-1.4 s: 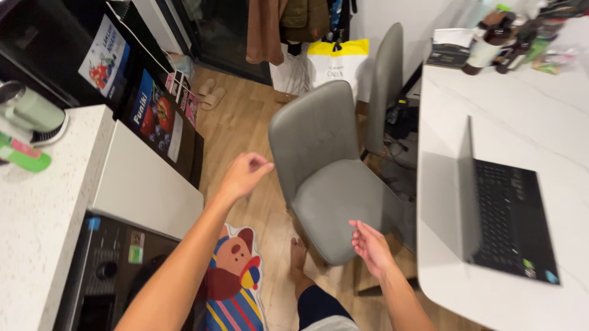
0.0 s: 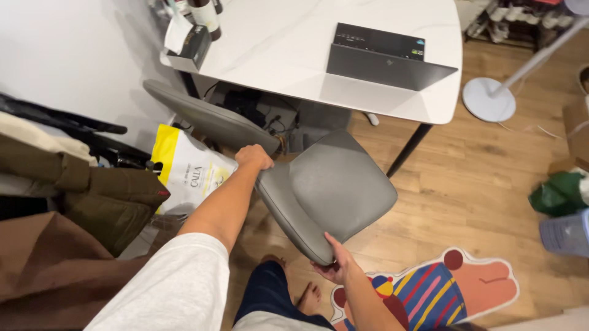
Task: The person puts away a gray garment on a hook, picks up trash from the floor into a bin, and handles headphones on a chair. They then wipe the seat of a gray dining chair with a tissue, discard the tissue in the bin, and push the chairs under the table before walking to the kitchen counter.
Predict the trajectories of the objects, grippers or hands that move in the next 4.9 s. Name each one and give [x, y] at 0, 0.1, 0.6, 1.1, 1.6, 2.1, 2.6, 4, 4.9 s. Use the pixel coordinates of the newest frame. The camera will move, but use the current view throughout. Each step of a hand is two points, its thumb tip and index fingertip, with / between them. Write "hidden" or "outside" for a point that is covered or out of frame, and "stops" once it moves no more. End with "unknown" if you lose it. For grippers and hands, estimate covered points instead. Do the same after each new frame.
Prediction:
gray dining chair: [318, 198] [319, 199] [318, 196] [329, 181] [337, 164] [341, 165] [323, 161] [323, 161] hidden
left hand: [273, 166]/[260, 158] [274, 168]/[261, 165] [280, 174]/[272, 182] [274, 155]/[272, 164] [289, 145]/[290, 155] [300, 143]/[292, 156] [428, 131]/[421, 137] [562, 34]/[553, 49] outside
right hand: [325, 228]/[314, 251] [329, 229]/[321, 240] [335, 243]/[333, 251] [357, 214]/[349, 221] [375, 167]/[372, 178] [390, 158]/[382, 171] [497, 215]/[470, 212] outside outside

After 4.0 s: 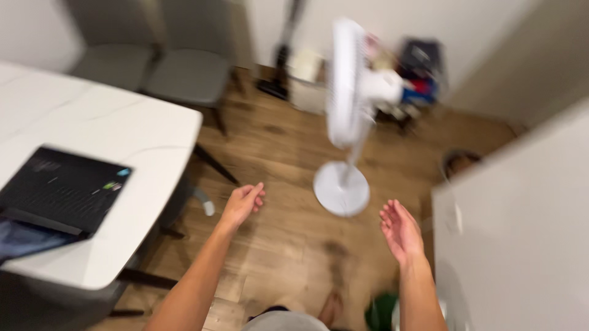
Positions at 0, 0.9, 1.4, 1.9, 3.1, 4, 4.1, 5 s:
gray dining chair: [191, 57] [191, 57] [191, 57] [195, 46] [197, 68] [174, 69] [167, 76] [153, 86]
left hand: [262, 183]/[265, 195] [176, 54]/[185, 66] [157, 52]/[166, 64] [171, 68]/[181, 77] [209, 43]/[223, 50] [197, 61]/[212, 72] [190, 70]/[203, 80] [153, 96]/[179, 115]
right hand: [397, 202]/[390, 202] outside outside outside [173, 33]/[169, 32] [147, 42]/[143, 41] [136, 54]/[132, 53] [85, 64]/[95, 74]

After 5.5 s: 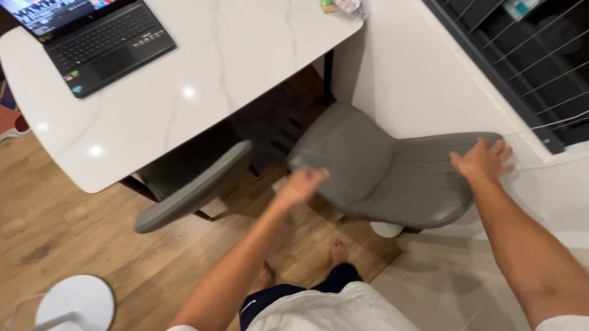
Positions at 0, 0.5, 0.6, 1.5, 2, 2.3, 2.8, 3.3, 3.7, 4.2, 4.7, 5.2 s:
gray dining chair: [388, 173] [380, 178] [373, 180] [348, 187] [333, 158] [318, 132] [305, 106] [294, 104] [294, 104] [294, 104] hidden hidden
left hand: [334, 167]/[321, 186] [400, 205]/[383, 223] [391, 211]/[372, 226] [343, 211]/[344, 231] [316, 190]/[316, 203] [294, 150]/[297, 166] [274, 111]/[280, 127] [253, 126]/[264, 143] [165, 261]/[190, 247] outside outside outside
right hand: [448, 153]/[482, 137] [450, 181]/[475, 162] [443, 187]/[469, 168] [397, 184]/[408, 194] [387, 150]/[405, 156] [363, 116]/[379, 124] [329, 72]/[347, 78] [316, 44]/[327, 35] [259, 81]/[258, 71] [117, 142]/[114, 133] outside outside

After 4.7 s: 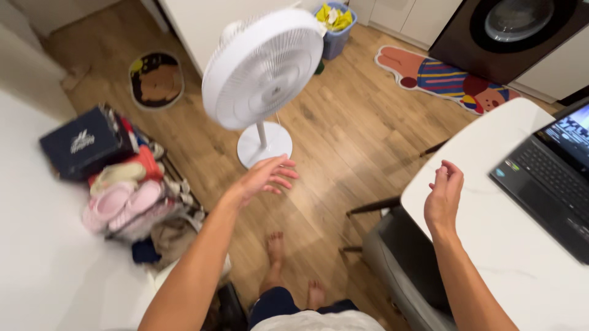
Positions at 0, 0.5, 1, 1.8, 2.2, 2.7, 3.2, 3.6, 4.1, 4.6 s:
left hand: [283, 155]/[293, 165] [344, 57]/[351, 73] outside/[367, 7] outside outside outside outside outside outside outside
right hand: [444, 168]/[443, 162] [464, 118]/[460, 119] outside/[454, 4] outside outside outside/[342, 14] outside outside outside outside

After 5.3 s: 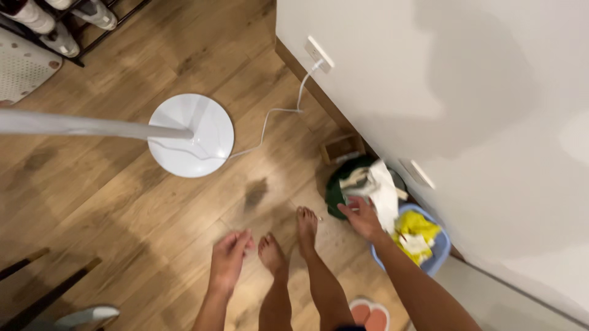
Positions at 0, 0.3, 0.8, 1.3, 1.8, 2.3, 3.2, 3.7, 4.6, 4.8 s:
left hand: [251, 227]/[251, 240] [262, 216]/[266, 221] [263, 180]/[260, 194] [234, 202]/[243, 208] [327, 324]/[324, 319] outside outside outside outside outside
right hand: [338, 205]/[348, 197] [317, 179]/[331, 163] [355, 183]/[359, 196] [448, 224]/[430, 225] outside unknown

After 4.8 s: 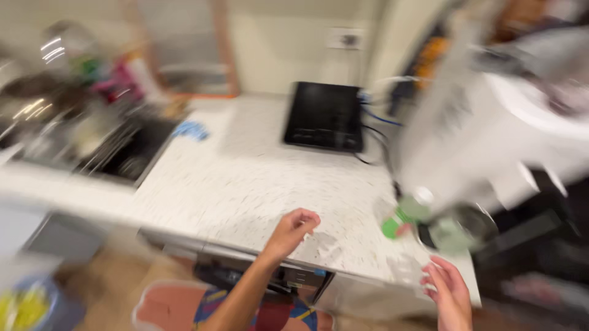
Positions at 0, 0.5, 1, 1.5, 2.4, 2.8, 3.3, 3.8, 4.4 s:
blue and white patterned cloth: [190, 131] [190, 131] [190, 131] [193, 129] [550, 17] [570, 32] [577, 45] stops
left hand: [317, 226]/[318, 225] [211, 249]/[215, 248] [142, 215]/[150, 215] [99, 217]/[110, 217] [347, 135]/[352, 137] [438, 112]/[440, 111] [543, 76]/[541, 65] [542, 81]/[525, 78] [548, 51]/[532, 54]
right hand: [431, 267]/[431, 256] [352, 200]/[364, 190] [238, 178]/[244, 177] [203, 136]/[211, 128] [577, 42]/outside outside outside outside outside

